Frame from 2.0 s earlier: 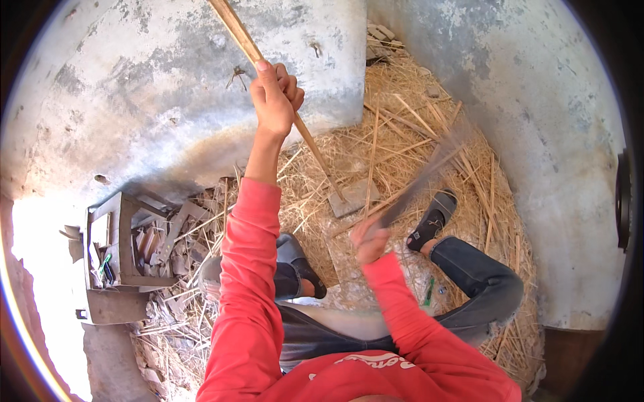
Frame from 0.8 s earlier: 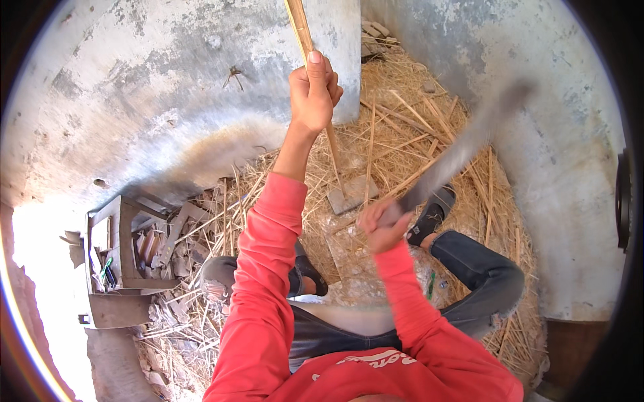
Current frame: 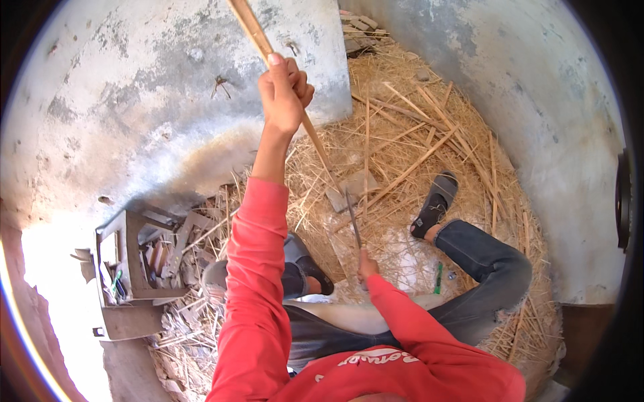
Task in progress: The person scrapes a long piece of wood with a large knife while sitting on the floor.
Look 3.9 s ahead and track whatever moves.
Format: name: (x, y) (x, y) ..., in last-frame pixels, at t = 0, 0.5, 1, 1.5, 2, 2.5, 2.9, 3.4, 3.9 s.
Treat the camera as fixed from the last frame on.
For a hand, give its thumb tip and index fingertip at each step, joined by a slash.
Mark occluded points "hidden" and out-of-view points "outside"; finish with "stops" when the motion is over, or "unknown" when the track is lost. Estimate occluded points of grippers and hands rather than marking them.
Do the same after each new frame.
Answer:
long wooden strip: (307, 124) (275, 133) (274, 139) (302, 129) (288, 128) (281, 140) (265, 145) (253, 166) (243, 181)
large knife (machete): (355, 227) (396, 186) (428, 131) (384, 152) (364, 206) (359, 231) (368, 219) (363, 224) (367, 228)
left hand: (263, 54)/(281, 89) (213, 90)/(243, 112) (207, 94)/(242, 117) (253, 69)/(280, 104) (228, 76)/(259, 106) (221, 90)/(255, 118) (207, 108)/(257, 113) (207, 140)/(250, 127) (279, 188)/(281, 180)
right hand: (358, 242)/(356, 258) (378, 223)/(368, 238) (413, 185)/(384, 200) (395, 180)/(381, 204) (370, 224)/(365, 244) (367, 248)/(365, 269) (375, 239)/(374, 260) (371, 245)/(382, 254) (377, 248)/(391, 255)

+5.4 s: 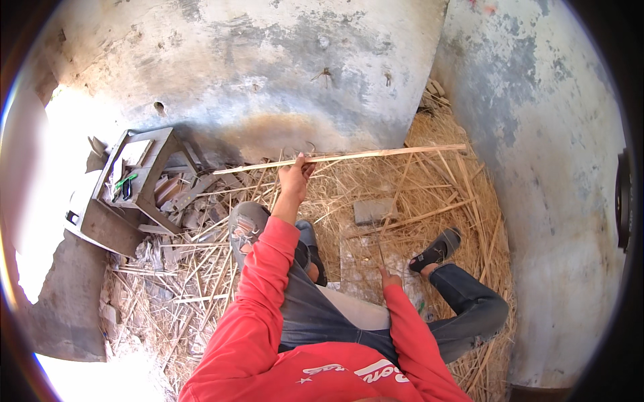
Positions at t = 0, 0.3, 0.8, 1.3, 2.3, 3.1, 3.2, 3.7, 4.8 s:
long wooden strip: (337, 158) (323, 153) (340, 172) (289, 137) (345, 110) (355, 105) (357, 103) (381, 107) (384, 110)
large knife (machete): (380, 251) (374, 249) (382, 250) (381, 254) (376, 256) (375, 253) (378, 253) (378, 260) (450, 188)
left hand: (298, 154)/(304, 157) (292, 156)/(295, 154) (322, 171)/(320, 160) (313, 140)/(315, 152) (368, 134)/(370, 131) (355, 109)/(364, 120) (352, 105)/(362, 122) (377, 107)/(381, 130) (389, 111)/(385, 127)
right hand: (380, 266)/(386, 281) (378, 266)/(385, 281) (380, 267)/(387, 281) (380, 268)/(385, 281) (376, 273)/(380, 285) (376, 271)/(381, 285) (377, 271)/(382, 285) (376, 273)/(380, 286) (450, 216)/(426, 230)

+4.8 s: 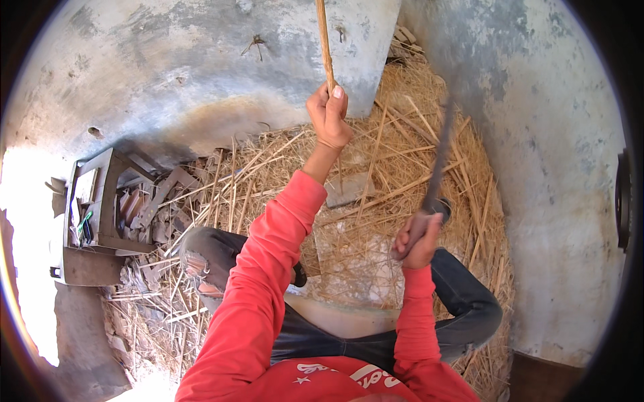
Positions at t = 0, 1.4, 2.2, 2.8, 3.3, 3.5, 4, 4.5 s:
long wooden strip: (331, 84) (357, 83) (358, 82) (348, 84) (325, 82) (330, 77) (359, 77) (365, 81)
large knife (machete): (437, 176) (462, 160) (493, 158) (379, 220) (371, 221) (382, 189) (360, 216) (411, 204)
left hand: (338, 86)/(338, 107) (365, 85)/(361, 103) (373, 82)/(365, 98) (363, 84)/(356, 103) (334, 80)/(330, 102) (340, 76)/(338, 100) (365, 74)/(360, 96) (375, 77)/(370, 101)
right hand: (438, 214)/(408, 231) (450, 200)/(427, 207) (445, 194)/(434, 200) (369, 247)/(366, 252) (363, 248)/(362, 252) (382, 225)/(376, 237) (360, 241)/(356, 254) (379, 236)/(369, 240)

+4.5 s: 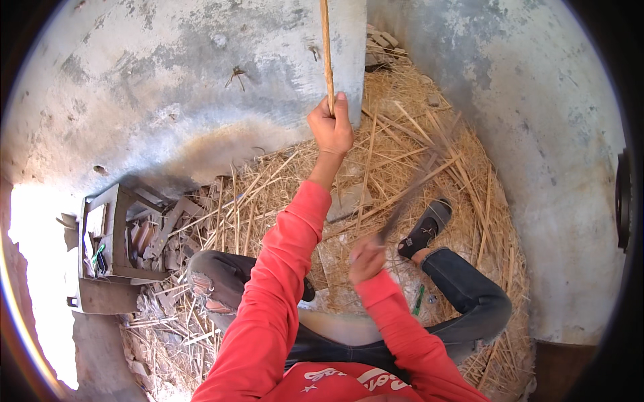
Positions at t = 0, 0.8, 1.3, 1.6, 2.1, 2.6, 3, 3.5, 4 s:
long wooden strip: (331, 98) (297, 106) (291, 111) (292, 114) (296, 113) (303, 113) (303, 112) (286, 115) (284, 118)
large knife (machete): (399, 209) (350, 232) (363, 209) (345, 221) (350, 227) (352, 232) (356, 233) (359, 227) (349, 232)
left hand: (340, 93)/(340, 117) (308, 97)/(308, 126) (299, 100)/(300, 129) (301, 104)/(303, 133) (307, 102)/(308, 129) (310, 102)/(313, 130) (311, 102)/(311, 130) (296, 103)/(299, 130) (293, 105)/(296, 132)
right hand: (370, 244)/(363, 249) (350, 257)/(350, 267) (348, 245)/(349, 246) (344, 250)/(344, 252) (347, 251)/(347, 263) (349, 256)/(349, 266) (348, 255)/(347, 259) (348, 253)/(346, 260) (344, 257)/(341, 260)

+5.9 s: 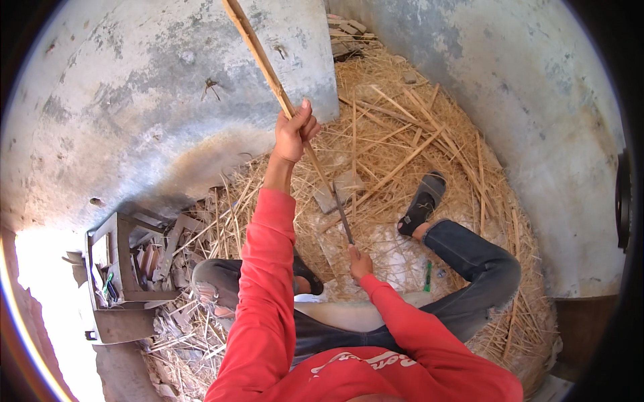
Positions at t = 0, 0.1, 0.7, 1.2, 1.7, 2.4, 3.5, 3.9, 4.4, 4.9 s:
long wooden strip: (288, 109) (278, 113) (282, 107) (274, 119) (274, 119) (218, 194) (254, 149) (318, 136) (308, 146) (307, 150)
large knife (machete): (344, 221) (342, 207) (364, 168) (342, 216) (345, 235) (352, 235) (410, 147) (458, 107) (527, 109) (562, 122)
left hand: (301, 97)/(293, 121) (295, 100)/(288, 124) (295, 94)/(290, 121) (278, 105)/(285, 134) (277, 105)/(285, 133) (196, 180)/(201, 179) (175, 201)/(183, 191) (223, 186)/(230, 180) (207, 190)/(212, 184) (194, 192)/(200, 184)
right hand: (349, 243)/(349, 256) (349, 240)/(347, 250) (361, 214)/(352, 224) (348, 241)/(348, 257) (345, 260)/(347, 266) (353, 253)/(360, 262) (359, 182)/(366, 186) (389, 118)/(403, 123) (461, 90)/(473, 104) (503, 91)/(510, 107)

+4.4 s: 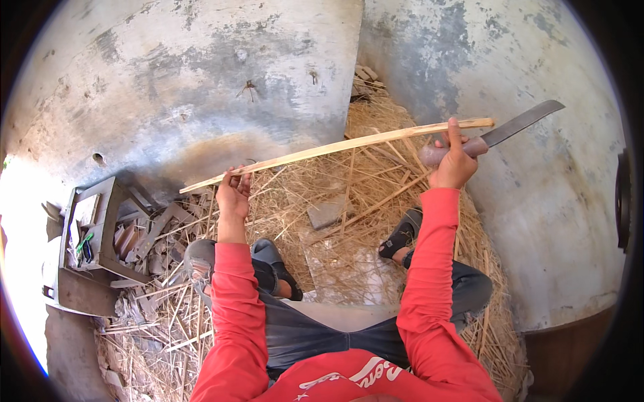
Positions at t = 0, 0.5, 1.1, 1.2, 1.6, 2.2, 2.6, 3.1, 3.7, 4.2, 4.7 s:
long wooden strip: (337, 147) (336, 149) (282, 121) (286, 117) (349, 138) (365, 139) (298, 168) (282, 148) (294, 150) (321, 145) (318, 139)
large knife (machete): (495, 137) (523, 149) (516, 158) (499, 146) (448, 117) (405, 100) (368, 130) (382, 204) (357, 209) (335, 215) (353, 200)
left hand: (227, 172)/(233, 168) (215, 169)/(222, 164) (189, 179)/(194, 172) (202, 176)/(207, 170) (276, 182)/(288, 179) (325, 188)/(324, 180) (318, 191)/(322, 183) (298, 145)/(295, 136) (274, 96)/(293, 116) (311, 82)/(315, 108) (314, 75)/(317, 100)
right hand: (452, 122)/(459, 134) (481, 128)/(486, 140) (484, 138)/(480, 150) (468, 137)/(467, 149) (402, 123)/(408, 125) (359, 148)/(377, 147) (339, 179)/(351, 182) (360, 238)/(362, 239) (355, 238)/(357, 250) (347, 230)/(339, 251) (361, 218)/(347, 232)

